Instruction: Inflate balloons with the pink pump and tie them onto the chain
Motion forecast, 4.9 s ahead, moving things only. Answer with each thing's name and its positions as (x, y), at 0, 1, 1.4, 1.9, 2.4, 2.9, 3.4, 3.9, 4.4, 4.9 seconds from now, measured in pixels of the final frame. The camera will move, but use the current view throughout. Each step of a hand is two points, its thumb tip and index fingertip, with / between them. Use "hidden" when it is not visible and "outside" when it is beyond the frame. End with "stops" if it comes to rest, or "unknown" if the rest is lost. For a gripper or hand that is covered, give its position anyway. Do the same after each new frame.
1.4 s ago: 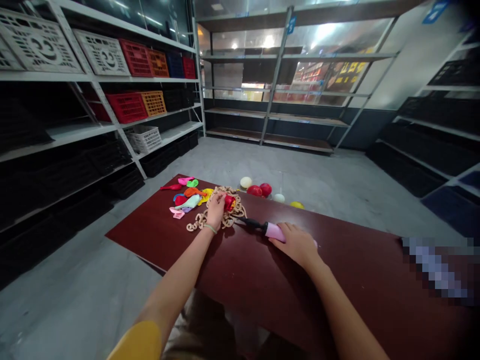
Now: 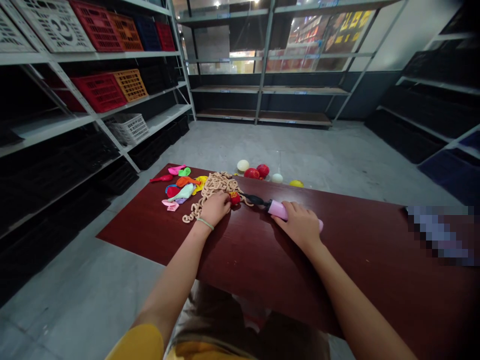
pink hand pump with black nozzle: (277, 209) (277, 209) (284, 207) (286, 203) (281, 205) (278, 207) (276, 207) (273, 209) stops
red balloon with gold print: (235, 200) (238, 193) (241, 187) (235, 187) (228, 182) (228, 182) (229, 184) (231, 188) (231, 184) (229, 184)
left hand: (230, 202)/(230, 204) (237, 199)/(238, 199) (238, 189)/(238, 187) (234, 184)/(237, 186) (230, 182)/(233, 179) (234, 182)/(234, 179) (239, 184)/(237, 191) (241, 186)/(238, 194) (233, 181)/(238, 181) (236, 184)/(240, 181)
right hand: (276, 215)/(283, 206) (276, 214)/(284, 205) (279, 211)/(288, 203) (281, 210)/(291, 203) (276, 212)/(285, 201) (272, 214)/(281, 202) (272, 215)/(280, 203) (269, 217)/(277, 203) stops

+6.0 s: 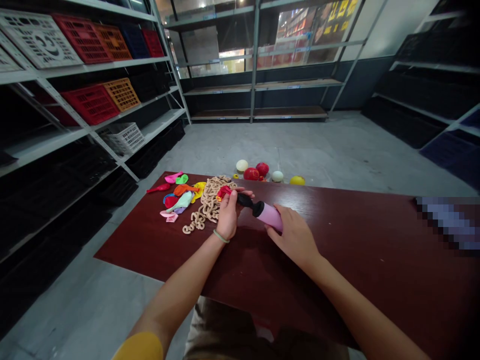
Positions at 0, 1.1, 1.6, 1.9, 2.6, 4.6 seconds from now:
red balloon with gold print: (224, 192) (212, 172) (174, 170) (189, 172) (167, 181) (167, 169)
left hand: (235, 190)/(242, 189) (227, 182)/(231, 193) (196, 171)/(202, 179) (212, 175)/(218, 186) (189, 174)/(196, 181) (199, 170)/(204, 179)
right hand: (268, 223)/(272, 205) (274, 227)/(272, 212) (276, 224)/(273, 210) (275, 226)/(273, 211) (280, 221)/(277, 206) (274, 225)/(272, 210)

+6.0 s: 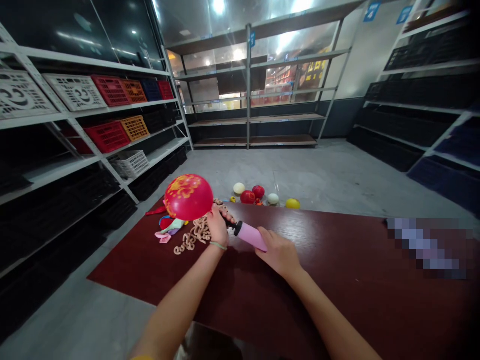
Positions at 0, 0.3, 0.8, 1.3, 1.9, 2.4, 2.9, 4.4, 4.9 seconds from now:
red balloon with gold print: (188, 197) (147, 187) (178, 199) (165, 194) (151, 189) (185, 185) (188, 177) (160, 192) (168, 192)
left hand: (218, 203)/(222, 213) (184, 188)/(186, 196) (211, 202)/(211, 211) unknown

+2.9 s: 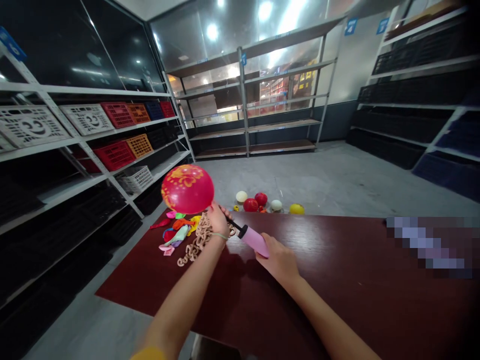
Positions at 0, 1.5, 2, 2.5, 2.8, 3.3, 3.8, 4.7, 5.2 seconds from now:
pink hand pump with black nozzle: (253, 240) (249, 243) (244, 245) (252, 242) (252, 241) (253, 243) (251, 250) stops
red balloon with gold print: (187, 189) (162, 205) (169, 204) (195, 206) (176, 206) (163, 209) (201, 197) (230, 204) (237, 211)
left hand: (217, 198)/(218, 208) (195, 201)/(201, 211) (196, 207)/(199, 215) (220, 213)/(225, 221) (208, 212)/(214, 219) (195, 217)/(199, 222) (214, 220)/(217, 232) (228, 232)/(232, 234) (228, 232)/(229, 239)
right hand: (262, 250)/(262, 236) (259, 252)/(257, 240) (253, 256)/(250, 241) (261, 251)/(260, 237) (261, 250)/(260, 234) (258, 252)/(258, 235) (259, 251)/(255, 239) (218, 230)/(201, 226) (228, 234)/(217, 222)

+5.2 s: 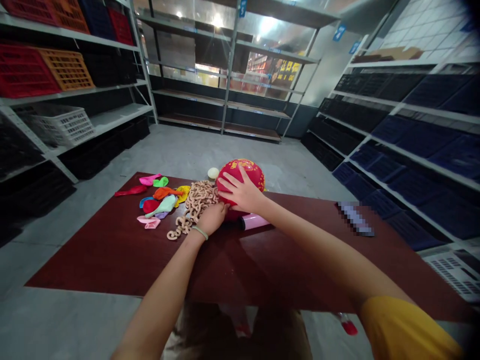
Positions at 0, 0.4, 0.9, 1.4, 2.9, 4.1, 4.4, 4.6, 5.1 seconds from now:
red balloon with gold print: (241, 185) (245, 183) (256, 183) (228, 174) (223, 171) (261, 183) (270, 169) (277, 158) (269, 164)
beige curly chain: (199, 201) (199, 201) (199, 201) (199, 201) (233, 212) (235, 211) (245, 213) stops
left hand: (228, 205)/(226, 213) (227, 200)/(225, 213) (231, 202)/(228, 208) (216, 194)/(214, 198) (222, 196)/(221, 199) (234, 185)/(232, 189) (246, 183)/(242, 187) (256, 183)/(251, 186) (247, 185)/(244, 187)
right hand: (230, 207)/(219, 194) (231, 198)/(222, 194) (243, 195)/(232, 192) (239, 204)/(232, 205) (261, 141)/(263, 141) (268, 186)/(265, 188) (275, 194)/(276, 195) (269, 194)/(270, 194) (275, 194)/(269, 195)

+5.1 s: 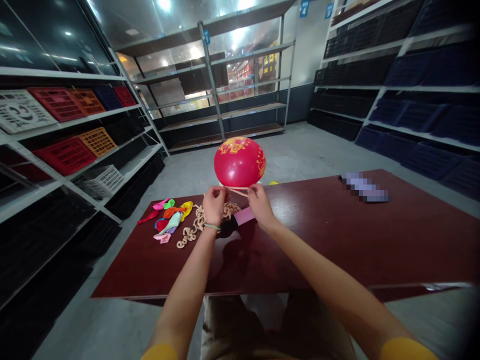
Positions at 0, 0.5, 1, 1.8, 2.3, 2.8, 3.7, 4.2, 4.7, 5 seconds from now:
red balloon with gold print: (239, 164) (242, 184) (240, 185) (244, 185) (243, 186) (243, 185) (236, 186) stops
beige curly chain: (225, 211) (204, 213) (206, 210) (209, 211) (208, 212) stops
left hand: (225, 187)/(225, 190) (230, 198)/(232, 193) (234, 199)/(236, 202) (241, 205)/(238, 215) (237, 202)/(238, 214) (237, 202)/(239, 212) (233, 197)/(232, 200) (231, 198)/(229, 200) stops
right hand: (248, 188)/(246, 190) (242, 183)/(239, 184) (243, 179)/(242, 181) (230, 191)/(227, 190) (237, 191)/(235, 194) (234, 190)/(236, 193) (235, 186)/(233, 188) (232, 197)/(233, 199) (230, 194)/(232, 196) (229, 199)/(232, 199)

